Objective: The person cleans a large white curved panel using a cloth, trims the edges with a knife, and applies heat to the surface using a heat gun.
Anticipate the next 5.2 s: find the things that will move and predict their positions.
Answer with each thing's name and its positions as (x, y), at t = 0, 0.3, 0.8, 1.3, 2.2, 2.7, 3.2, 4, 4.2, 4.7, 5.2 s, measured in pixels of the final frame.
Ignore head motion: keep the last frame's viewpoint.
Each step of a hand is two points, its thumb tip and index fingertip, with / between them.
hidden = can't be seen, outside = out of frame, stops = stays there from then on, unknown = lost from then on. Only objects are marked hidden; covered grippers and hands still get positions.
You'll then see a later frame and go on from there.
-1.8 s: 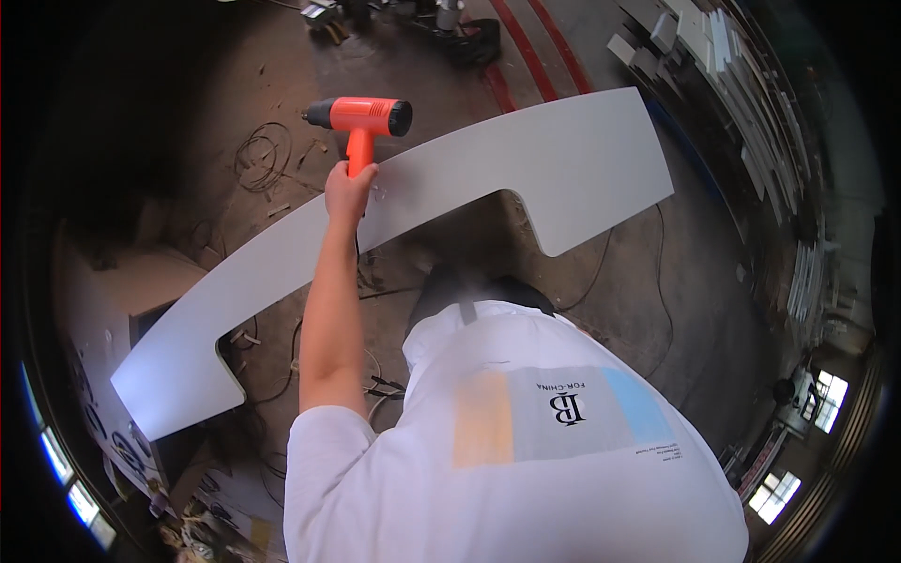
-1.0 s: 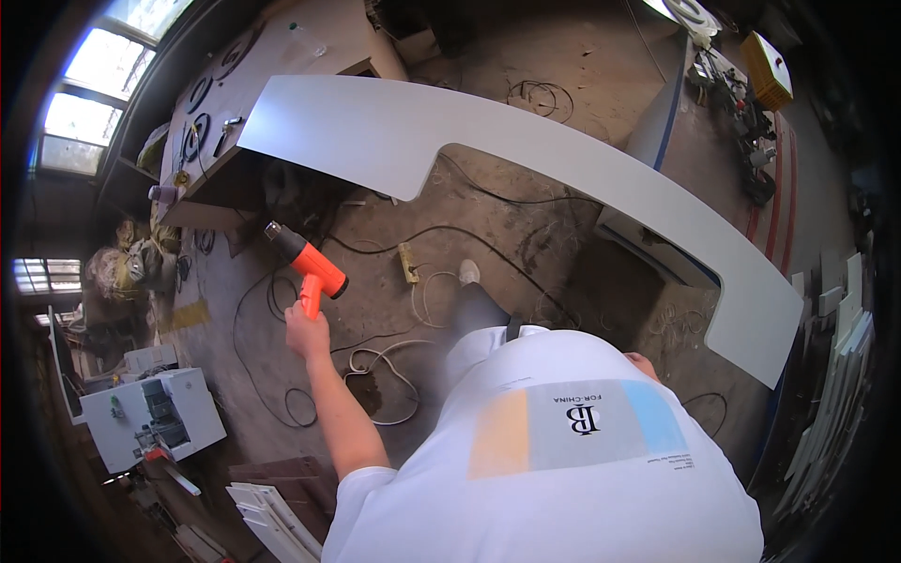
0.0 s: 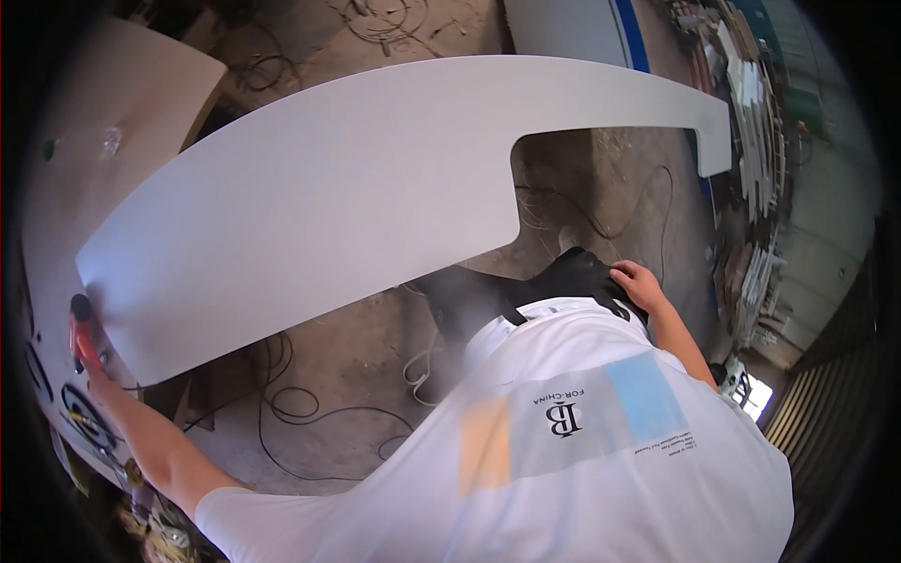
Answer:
orange heat gun: (83, 338) (72, 363) (72, 363) (72, 363) (72, 363) (72, 363) (64, 254) (69, 211) (57, 292) (77, 299) (77, 299)
large white curved panel: (542, 96) (542, 96) (526, 100) (501, 91) (480, 81) (461, 49) (501, 16) (518, 42) (495, 30) (494, 27) (484, 51)
left hand: (88, 332)/(97, 346) (136, 323)/(130, 330) (428, 246)/(442, 238) (405, 251)/(416, 254) (427, 159)/(438, 170) outside/(446, 19) (64, 168)/(72, 179) (39, 344)/(41, 333) (53, 363)/(53, 350) unknown
right hand: (614, 273)/(614, 269) (601, 279)/(602, 270) (604, 207)/(609, 185) (625, 121)/(623, 91) (640, 93)/(628, 78) (630, 74)/(617, 56) outside outside outside outside (622, 68)/(632, 57)

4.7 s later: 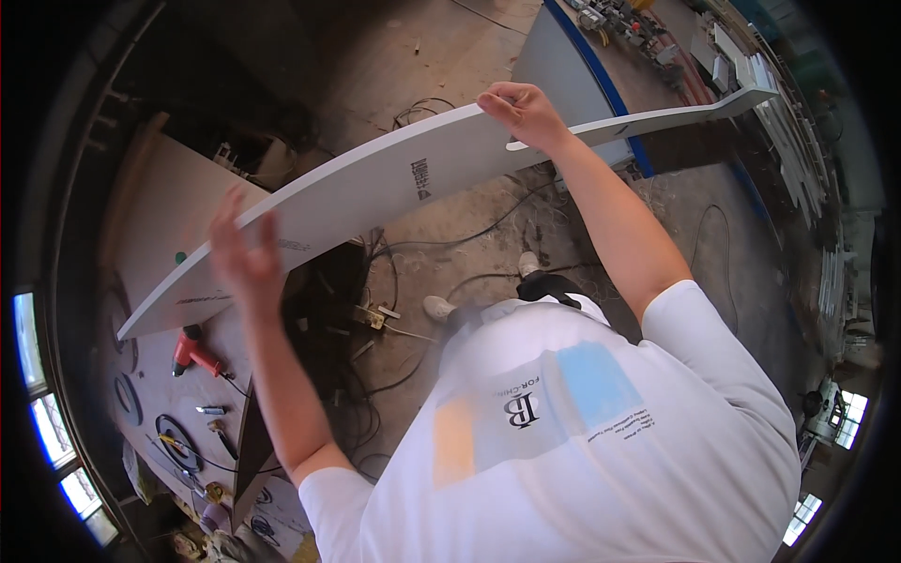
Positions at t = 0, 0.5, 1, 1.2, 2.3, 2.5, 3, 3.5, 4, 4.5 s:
large white curved panel: (486, 145) (533, 144) (496, 167) (522, 179) (569, 217) (569, 215) (565, 213) (554, 217) (554, 222) (572, 210)
left hand: (268, 209)/(242, 186) (348, 168)/(303, 171) (401, 215)/(429, 197) (411, 227)/(406, 207) (425, 311)/(432, 283) (416, 312)/(431, 285) (430, 310)/(434, 295) (471, 289)/(489, 288) (472, 284)/(492, 287) (489, 266)/(508, 276)
right hand: (478, 99)/(481, 110) (608, 135)/(614, 120) (625, 137)/(632, 129) (631, 146)/(643, 135) (618, 183)/(619, 177) (615, 184)/(616, 178) (629, 172)/(624, 164) (635, 210)/(638, 209) (650, 259)/(646, 263) (664, 259)/(657, 267)

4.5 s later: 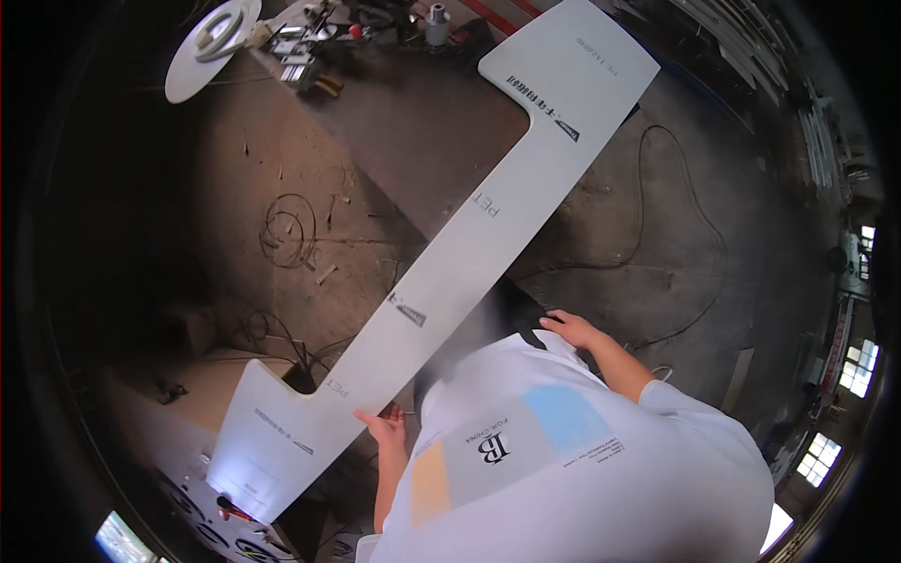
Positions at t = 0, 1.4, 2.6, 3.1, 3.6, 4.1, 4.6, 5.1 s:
large white curved panel: (408, 317) (378, 364) (333, 415) (333, 415) (335, 412) (346, 397) (353, 390) (327, 412)
left hand: (353, 409)/(380, 398) (447, 409)/(455, 407) (431, 458)/(438, 454) (403, 456)/(410, 453) (350, 448)/(360, 446) (342, 439)/(358, 432) (301, 492)/(307, 488) (252, 502)/(253, 511)
right hand: (543, 321)/(548, 317) (485, 210)/(487, 170) (343, 386)/(331, 376) (344, 386)/(326, 382) (405, 415)/(398, 411) (425, 348)/(428, 341) (413, 335)/(427, 329) (449, 384)/(463, 385)

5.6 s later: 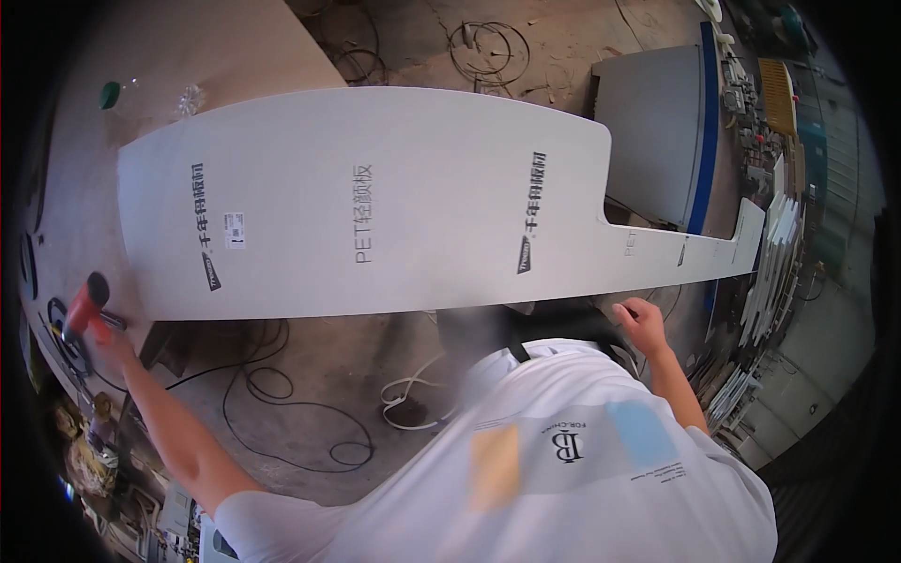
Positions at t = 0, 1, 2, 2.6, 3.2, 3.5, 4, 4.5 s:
orange heat gun: (85, 312) (697, 213) (688, 177) (663, 181) stops
left hand: (113, 324)/(106, 335) (648, 299)/(631, 267) (565, 296)/(560, 292) stops
right hand: (618, 306)/(622, 311) (689, 254)/(667, 224) (704, 205)/(690, 200) (682, 214)/(667, 196) stops

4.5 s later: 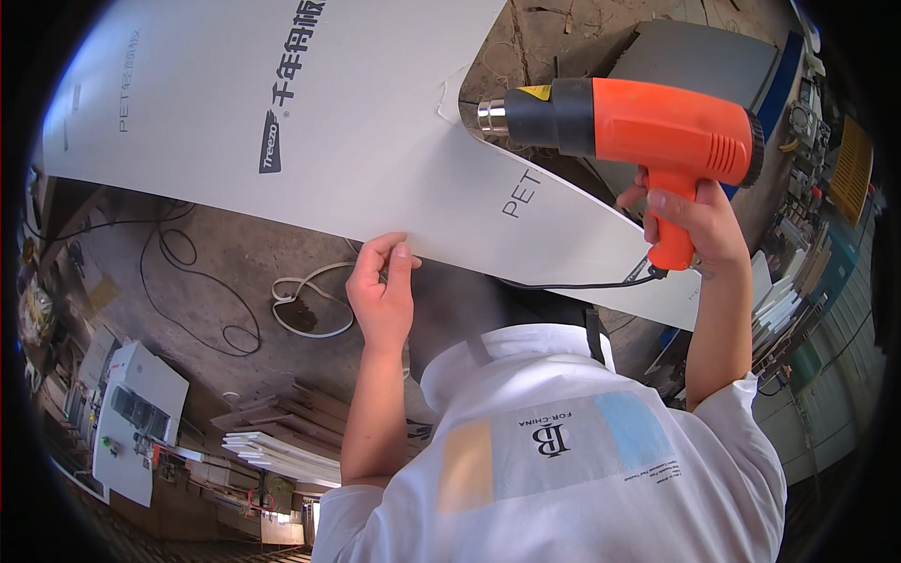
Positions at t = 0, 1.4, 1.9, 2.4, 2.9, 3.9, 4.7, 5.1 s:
orange heat gun: (643, 131) (251, 257) (245, 234) stops
left hand: (401, 245)/(403, 238) (330, 254)/(324, 237) (327, 231)/(313, 218) (322, 227)/(308, 218) (324, 228)/(310, 220) (327, 229)/(312, 222) (321, 225)/(312, 216) (317, 225)/(309, 218)
right hand: (651, 199)/(637, 159) (476, 159)/(463, 123) (473, 161)/(457, 99) (476, 157)/(456, 111) (500, 161)/(479, 136) (470, 93)/(448, 24) (475, 118)/(444, 24) (467, 119)/(453, 30)

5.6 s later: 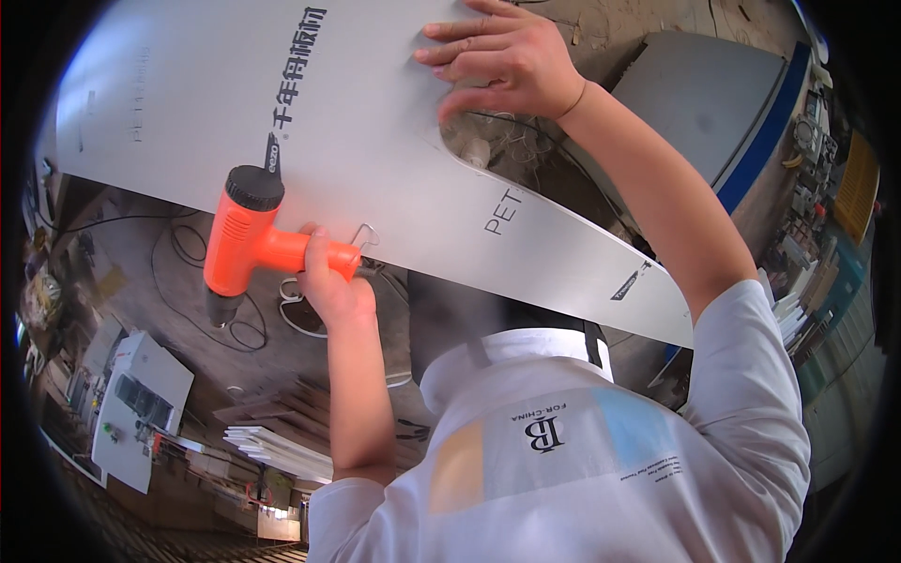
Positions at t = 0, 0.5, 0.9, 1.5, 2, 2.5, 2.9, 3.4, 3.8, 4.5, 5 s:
orange heat gun: (248, 243) (192, 288) (104, 261) hidden hidden hidden hidden hidden hidden hidden hidden
left hand: (319, 232)/(310, 225) (259, 260)/(251, 260) (142, 257)/(136, 270) unknown
right hand: (457, 123)/(461, 76) (455, 159)/(455, 137) (490, 159)/(512, 115) (556, 184)/(568, 166) (475, 175)/(523, 119) (447, 160)/(463, 125) (464, 180)/(457, 159) (442, 116)/(451, 123) (467, 166)/(471, 167) (539, 161)/(539, 175) (422, 123)/(432, 128)

